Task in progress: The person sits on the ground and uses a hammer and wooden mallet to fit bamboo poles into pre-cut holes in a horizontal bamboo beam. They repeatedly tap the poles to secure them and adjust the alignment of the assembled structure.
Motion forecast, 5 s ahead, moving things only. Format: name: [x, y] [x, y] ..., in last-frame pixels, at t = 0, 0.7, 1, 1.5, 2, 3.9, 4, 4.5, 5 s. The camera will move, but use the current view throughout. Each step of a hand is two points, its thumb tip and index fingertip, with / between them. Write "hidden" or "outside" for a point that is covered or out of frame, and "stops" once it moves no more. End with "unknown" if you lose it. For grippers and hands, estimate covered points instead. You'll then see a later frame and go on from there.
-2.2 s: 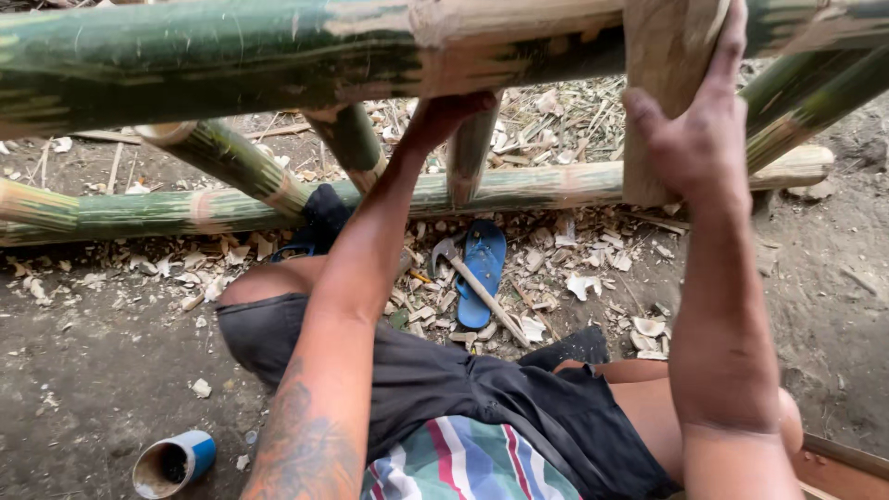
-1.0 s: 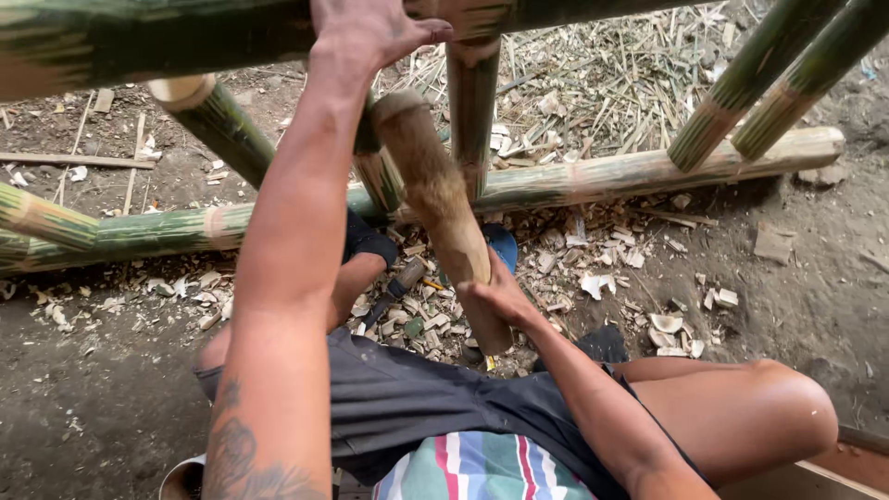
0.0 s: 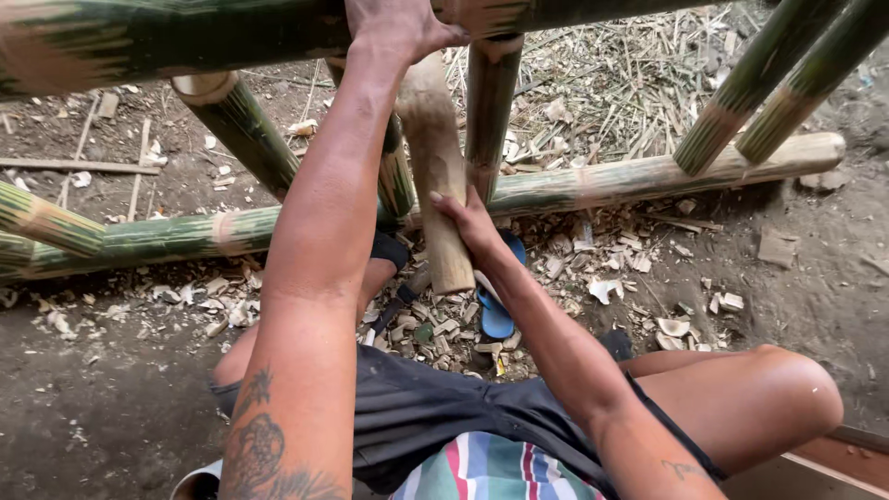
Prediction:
wooden mallet: [435, 164] [564, 25] [555, 52] [545, 60] [522, 32] [571, 44] [541, 56] outside [413, 223]
thick green bamboo beam: [431, 17] [451, 21] [428, 44] [428, 44] [428, 44] hidden [419, 36] [353, 28] [353, 28]
short bamboo pole: [243, 132] [243, 132] [243, 132] [243, 132] [248, 181] [234, 171] [234, 171] [253, 146] [241, 170]
short bamboo pole: [393, 160] [393, 160] [393, 160] [380, 157] [329, 165] stops
left hand: [472, 40]/[418, 3] outside/[402, 10] [373, 143]/[341, 111] [340, 123]/[333, 96] [188, 133]/[217, 100] unknown
right hand: [437, 193]/[456, 178] [536, 76]/outside [541, 96]/outside [546, 114]/outside [514, 101]/outside [551, 100]/outside [524, 100]/outside [533, 117]/outside [471, 304]/[479, 227]

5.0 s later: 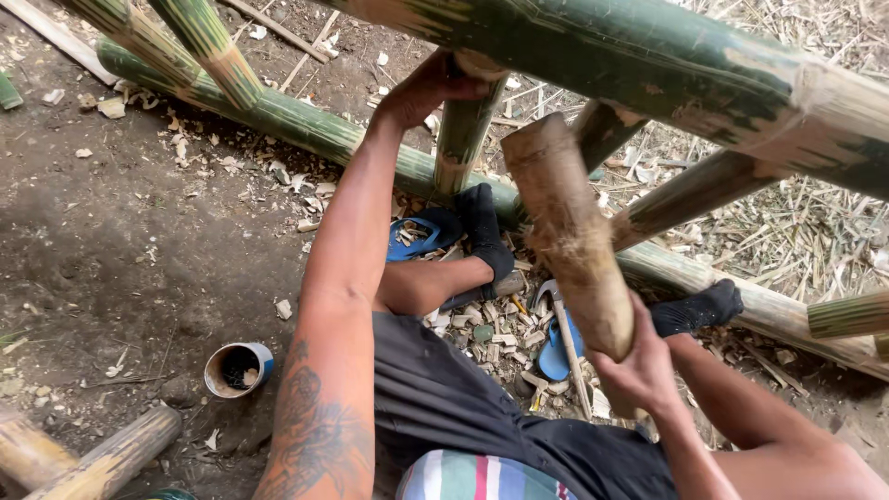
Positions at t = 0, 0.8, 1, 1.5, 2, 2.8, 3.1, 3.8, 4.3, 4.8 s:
wooden mallet: [576, 250] [561, 168] [558, 169] [650, 161] [767, 70] outside [812, 163] outside [884, 223] [837, 226]
short bamboo pole: [465, 125] [482, 107] [484, 104] [494, 105] [499, 96] [497, 116] [495, 130] [525, 155] stops
short bamboo pole: [600, 136] [600, 136] [600, 136] [600, 136] [600, 136] [600, 136] [600, 136] [604, 180] [587, 185] [563, 193]
short bamboo pole: [688, 197] [688, 197] [688, 197] [688, 197] [688, 197] [688, 197] [688, 197] [688, 197] [688, 197] [703, 233]
left hand: [479, 100]/[479, 46] [489, 23]/outside [491, 29]/[497, 2] [491, 18]/outside [503, 19]/outside [482, 37]/[488, 19] [480, 47]/[475, 28] [614, 137]/[616, 124] [595, 135]/[596, 121] [730, 222]/[731, 185]
right hand: [592, 350]/[634, 288] [539, 220]/[587, 184] [535, 229]/[583, 189] [661, 323]/[733, 241] [727, 127]/outside [854, 164]/outside [809, 194]/outside outside [871, 281]/outside [825, 283]/outside

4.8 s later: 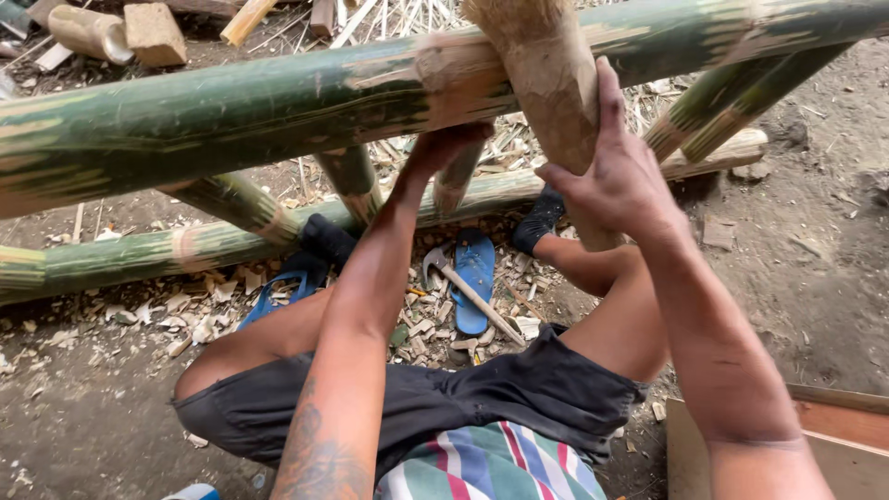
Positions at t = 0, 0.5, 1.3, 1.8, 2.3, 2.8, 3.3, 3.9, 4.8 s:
wooden mallet: [556, 97] [860, 127] [707, 117] [641, 113] [465, 245] [406, 269] stops
thick green bamboo beam: [431, 86] [431, 86] [431, 86] [431, 86] [431, 86] [251, 200] [356, 164] [399, 83] [327, 60]
long bamboo beam with holes: [424, 206] [424, 206] [424, 206] [424, 206] [424, 206] [237, 274] [333, 240] [410, 218] [392, 213]
short bamboo pole: [239, 206] [239, 206] [239, 206] [239, 206] [184, 213] [216, 271] [270, 245] [487, 139] [475, 125]
short bamboo pole: [353, 183] [353, 183] [353, 183] [353, 183] [353, 183] [326, 240] [437, 193] [578, 134] [552, 136]
short bamboo pole: [458, 169] [468, 184] [472, 182] [471, 171] [446, 155] hidden hidden [644, 132] [611, 155]
short bamboo pole: [19, 268] [19, 268] [19, 268] [19, 268] [19, 268] hidden hidden [133, 200] [56, 258]
short bamboo pole: outside outside outside outside outside hidden hidden outside [14, 206]
left hand: [489, 136]/[477, 101] [494, 155]/[489, 129] [477, 149]/[473, 131] [473, 127]/[467, 102] [144, 183]/[122, 172] [166, 254]/[174, 240] [242, 232]/[266, 219] [473, 153]/[467, 136] [173, 144]/[144, 94]
right hand: [542, 169]/[612, 52] [700, 156]/[812, 28] [672, 169]/[761, 44] [609, 182]/[676, 100] [409, 274]/[409, 272] [319, 234]/[332, 212] [455, 181]/[455, 165] [480, 131]/[535, 98] [469, 148]/[512, 116]

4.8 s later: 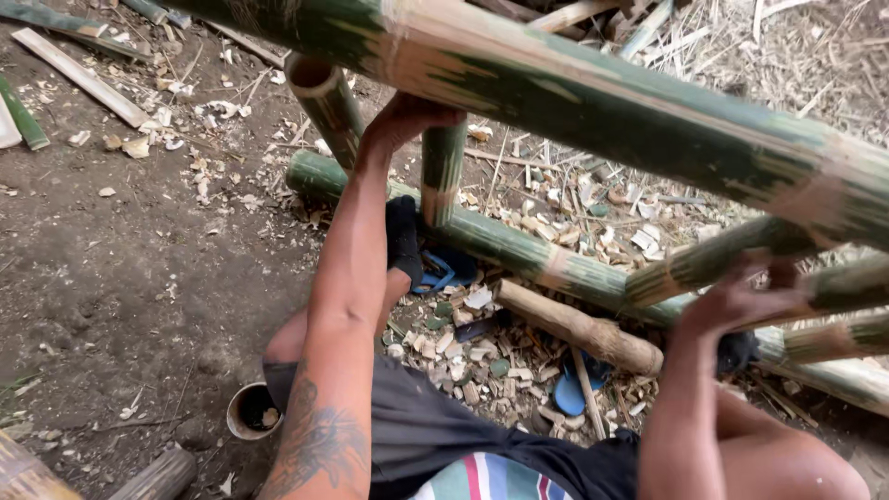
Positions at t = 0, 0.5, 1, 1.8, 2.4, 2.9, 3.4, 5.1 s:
thick green bamboo beam: [611, 111] [617, 99] [609, 85] [583, 72] [552, 66] [573, 63] [583, 63] [608, 102]
short bamboo pole: [442, 167] [436, 144] [432, 134] [455, 142] [451, 155] [447, 142] [454, 135] [447, 120]
left hand: [457, 120]/[452, 76] [448, 93]/[440, 63] [427, 81]/[433, 56] [452, 85]/[473, 89] [447, 100]/[464, 97] [428, 92]/[450, 96] [439, 76]/[461, 84] [480, 156]/[476, 151]
right hand: [705, 241]/[765, 234] [497, 113]/[540, 7] [495, 108]/[534, 7] [504, 102]/outside [558, 124]/[553, 115] [544, 99]/[522, 102] outside [498, 37]/[528, 17]

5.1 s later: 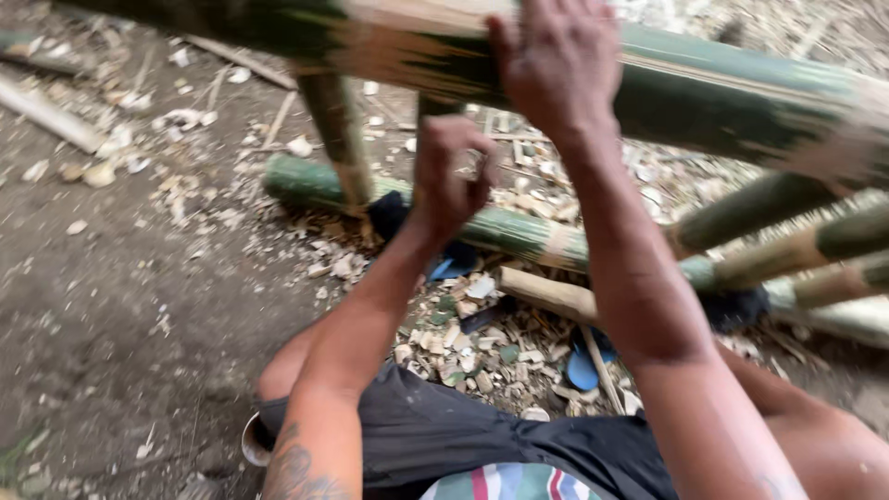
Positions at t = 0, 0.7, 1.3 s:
thick green bamboo beam: [625, 83] [663, 105] [693, 123]
right hand: [491, 19]/outside [638, 212]/[627, 224] [577, 295]/[557, 294]

